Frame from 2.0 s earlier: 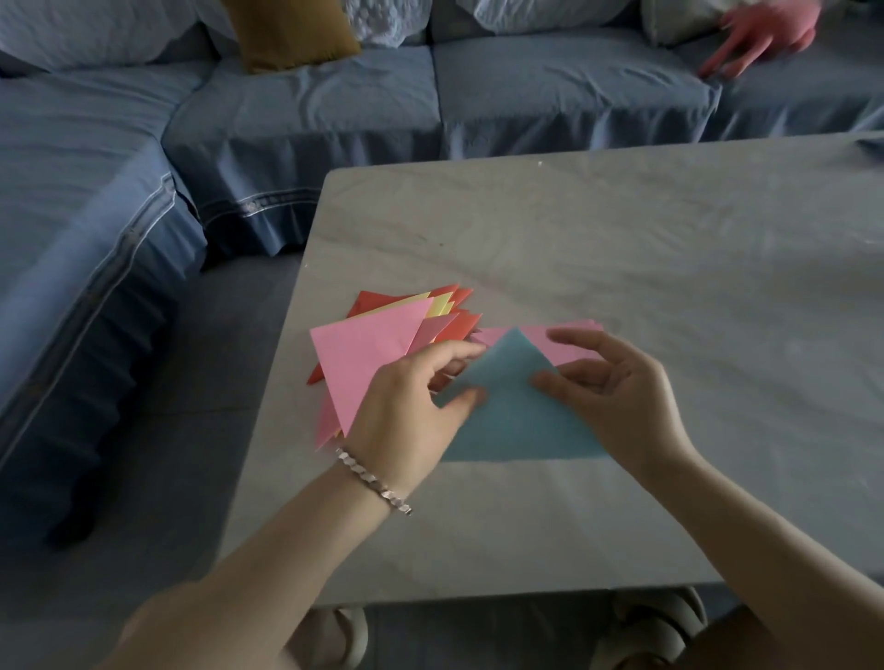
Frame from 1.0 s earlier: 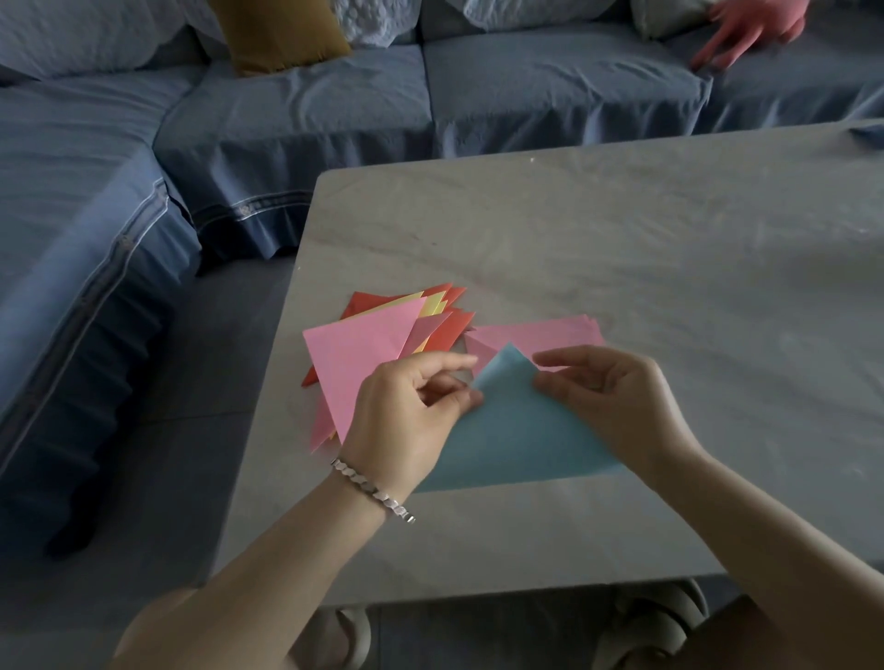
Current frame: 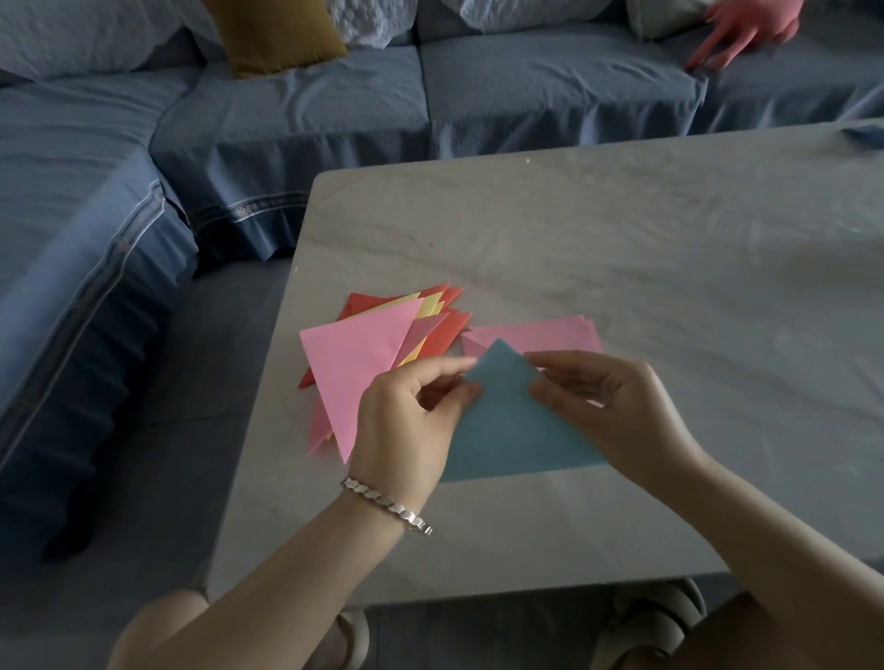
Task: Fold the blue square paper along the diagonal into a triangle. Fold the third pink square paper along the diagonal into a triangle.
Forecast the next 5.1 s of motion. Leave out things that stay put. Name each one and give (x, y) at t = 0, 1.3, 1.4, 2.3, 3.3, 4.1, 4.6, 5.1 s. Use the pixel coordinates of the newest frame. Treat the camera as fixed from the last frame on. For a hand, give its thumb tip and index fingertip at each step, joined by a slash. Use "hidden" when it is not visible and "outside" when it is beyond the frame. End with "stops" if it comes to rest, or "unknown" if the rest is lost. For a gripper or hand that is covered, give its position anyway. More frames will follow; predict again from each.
blue square paper: (508, 423) (416, 435) (395, 443) (393, 450) (383, 449) (351, 354) stops
pink square paper: (541, 340) (541, 340) (541, 340) (541, 340) (541, 340) (539, 372) (519, 386) (530, 397)
left hand: (476, 384)/(483, 356) (393, 401)/(393, 406) (369, 413)/(364, 422) (355, 421)/(337, 447) (347, 410)/(330, 441) (498, 410)/(489, 389) (480, 377)/(458, 394) (442, 405)/(454, 390)
right hand: (522, 380)/(522, 363) (442, 407)/(425, 393) (434, 466)/(406, 458) (437, 385)/(438, 353) (394, 565)/(406, 440) (519, 450)/(516, 420) (540, 437)/(542, 440) (554, 383)/(557, 381)

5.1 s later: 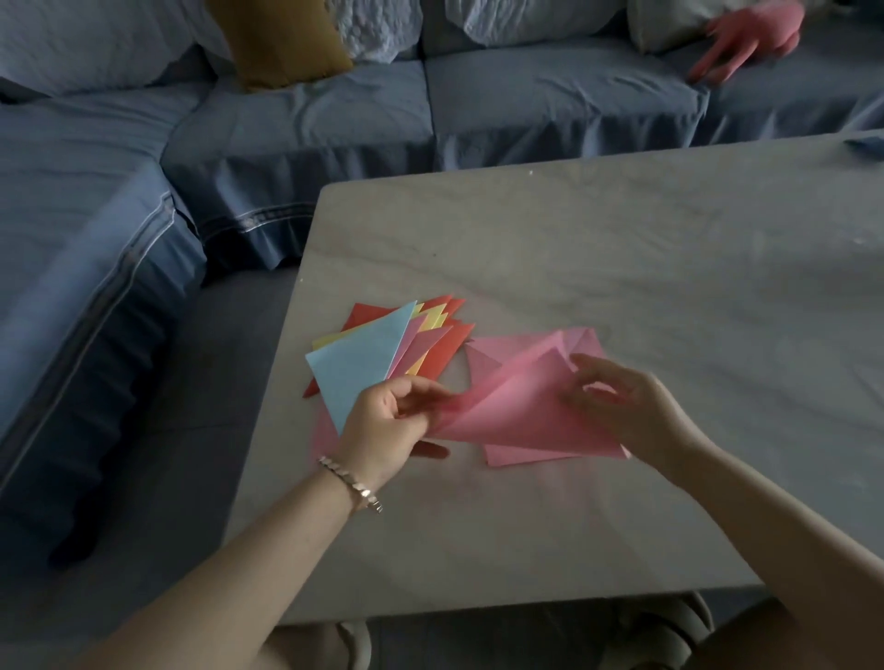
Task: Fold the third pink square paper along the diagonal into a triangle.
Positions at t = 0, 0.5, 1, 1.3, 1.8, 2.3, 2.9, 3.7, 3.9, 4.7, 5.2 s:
pink square paper: (529, 409) (513, 436) (522, 430) (516, 429) (516, 430) (512, 422) (507, 431) (413, 457) stops
left hand: (443, 415)/(455, 401) (483, 406)/(471, 398) (503, 391)/(504, 379) (497, 386)/(490, 364) (486, 384)/(487, 359) (485, 380)/(486, 346) (494, 383)/(497, 366) (380, 453)/(372, 450) stops
right hand: (555, 394)/(557, 392) (532, 401)/(539, 399) (525, 383)/(537, 381) (525, 376)/(534, 384) (527, 379)/(529, 369) (523, 375)/(527, 360) (517, 382)/(520, 368) (430, 488)/(415, 474) (422, 494)/(403, 469) (427, 385)/(429, 368) (458, 506)/(453, 507)

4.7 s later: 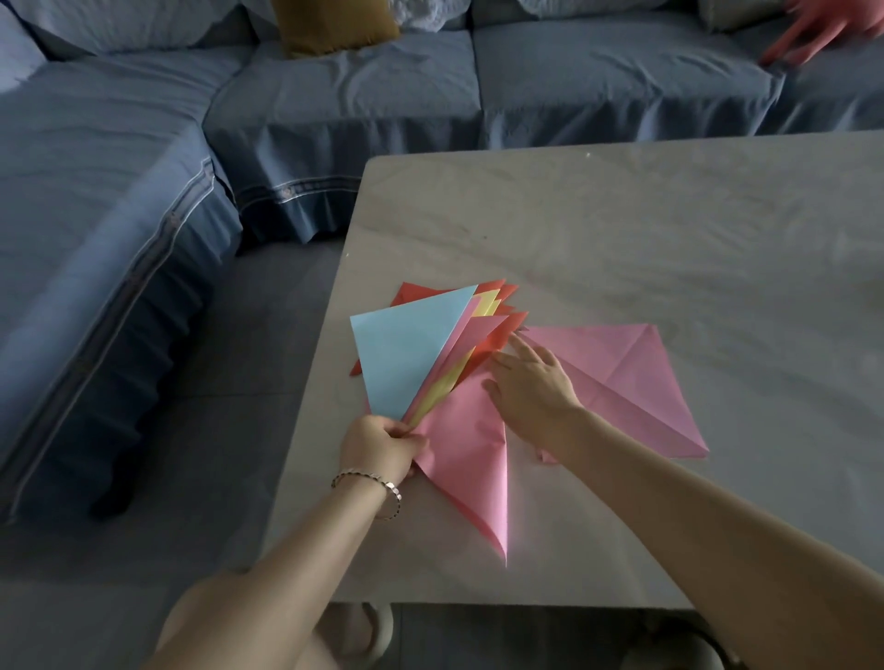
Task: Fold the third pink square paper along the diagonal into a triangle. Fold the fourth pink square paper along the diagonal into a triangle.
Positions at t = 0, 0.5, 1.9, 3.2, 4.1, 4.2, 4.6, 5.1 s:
pink square paper: (467, 449) (467, 447) (425, 339) stops
pink square paper: (610, 387) (610, 387) (610, 387) (610, 387) (616, 372) (613, 373) (537, 440) (563, 408)
left hand: (425, 441)/(428, 448) (428, 442)/(429, 441) (553, 416)/(534, 392) (549, 366)/(541, 381) (577, 405)/(569, 405) (577, 404)/(562, 405) (511, 398)/(493, 406) (525, 384)/(529, 370)
right hand: (481, 373)/(481, 355) (515, 502)/(504, 501) (576, 482)/(567, 443) (595, 458)/(584, 441) (588, 434)/(579, 405) (598, 425)/(581, 402) (598, 469)/(571, 459) (614, 407)/(594, 395)

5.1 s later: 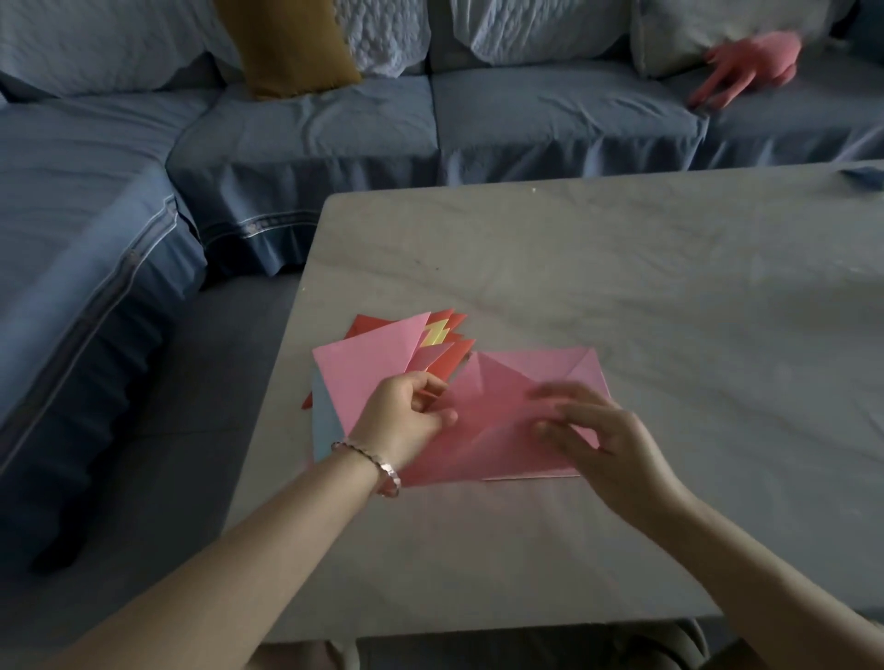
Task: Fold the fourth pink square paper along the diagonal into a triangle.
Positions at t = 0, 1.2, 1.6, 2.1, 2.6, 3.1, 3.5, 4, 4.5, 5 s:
pink square paper: (490, 431) (522, 464) (523, 463) (523, 465) (460, 502) (408, 475) (411, 479) (408, 479) (411, 480) (362, 376)
left hand: (460, 409)/(460, 396) (493, 419)/(500, 402) (493, 419)/(504, 392) (502, 406)/(508, 381) (444, 425)/(451, 421) (356, 443)/(355, 442) (356, 445)/(355, 444) (354, 444)/(354, 444) (353, 445)/(354, 449) (312, 330)/(303, 308)
right hand: (525, 428)/(511, 418) (532, 399)/(539, 391) (530, 402)/(538, 392) (524, 406)/(526, 394) (462, 416)/(446, 410) (414, 536)/(404, 520) (438, 440)/(446, 402) (421, 480)/(455, 397) (412, 608)/(436, 457) (521, 483)/(520, 420)

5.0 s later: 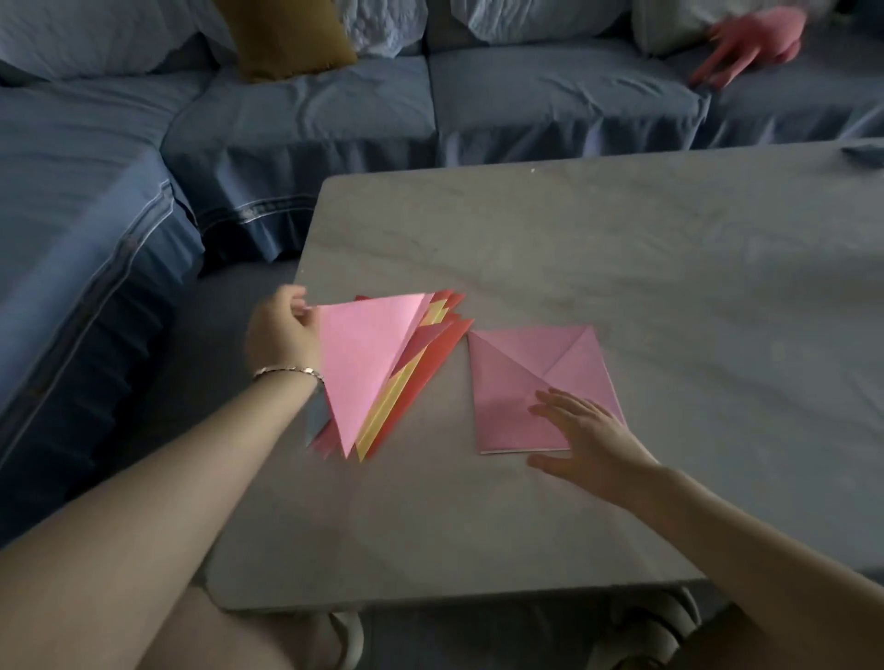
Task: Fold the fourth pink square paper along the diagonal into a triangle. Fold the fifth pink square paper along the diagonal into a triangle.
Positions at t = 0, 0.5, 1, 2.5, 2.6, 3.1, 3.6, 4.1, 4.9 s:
pink square paper: (543, 384) (543, 384) (547, 378) (507, 430) (506, 434) (511, 423) (511, 424) (510, 422) (500, 434)
left hand: (313, 308)/(304, 286) (490, 395)/(472, 373) (509, 384)/(495, 391) (503, 377)/(513, 372) (501, 381)/(513, 375) (501, 368)/(504, 357) (483, 374)/(493, 357) (482, 371)/(494, 341) (490, 375)/(495, 346)
right hand: (521, 455)/(520, 395) (520, 457)/(522, 396) (520, 453)/(521, 391) (519, 381)/(529, 361) (519, 378)/(527, 372) (514, 373)/(527, 369) (511, 370)/(514, 358) (513, 371)/(516, 358) (505, 374)/(493, 357)

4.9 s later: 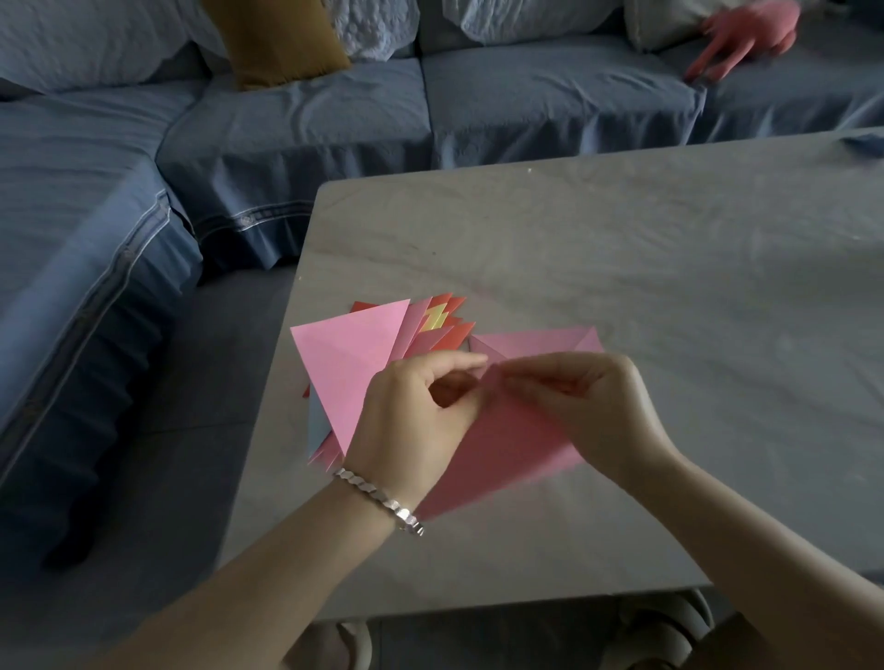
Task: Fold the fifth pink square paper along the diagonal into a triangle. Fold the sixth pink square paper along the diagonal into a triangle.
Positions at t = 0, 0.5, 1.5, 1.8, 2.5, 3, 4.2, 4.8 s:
pink square paper: (503, 445) (419, 441) (415, 449) (415, 450) (350, 361) stops
pink square paper: (539, 343) (539, 343) (539, 343) (539, 343) (539, 343) (539, 343) (539, 343) (572, 380)
left hand: (492, 383)/(495, 353) (380, 407)/(381, 407) (370, 414)/(366, 422) (364, 422)/(367, 428) (403, 357)/(403, 328) (487, 411)/(477, 384) (477, 410)/(480, 397) (504, 403)/(499, 407)
right hand: (506, 382)/(494, 365) (419, 470)/(401, 437) (414, 498)/(448, 384) (423, 572)/(441, 426) (525, 460)/(525, 401) (527, 457)/(521, 399) (528, 456)/(525, 403) (538, 448)/(521, 413)

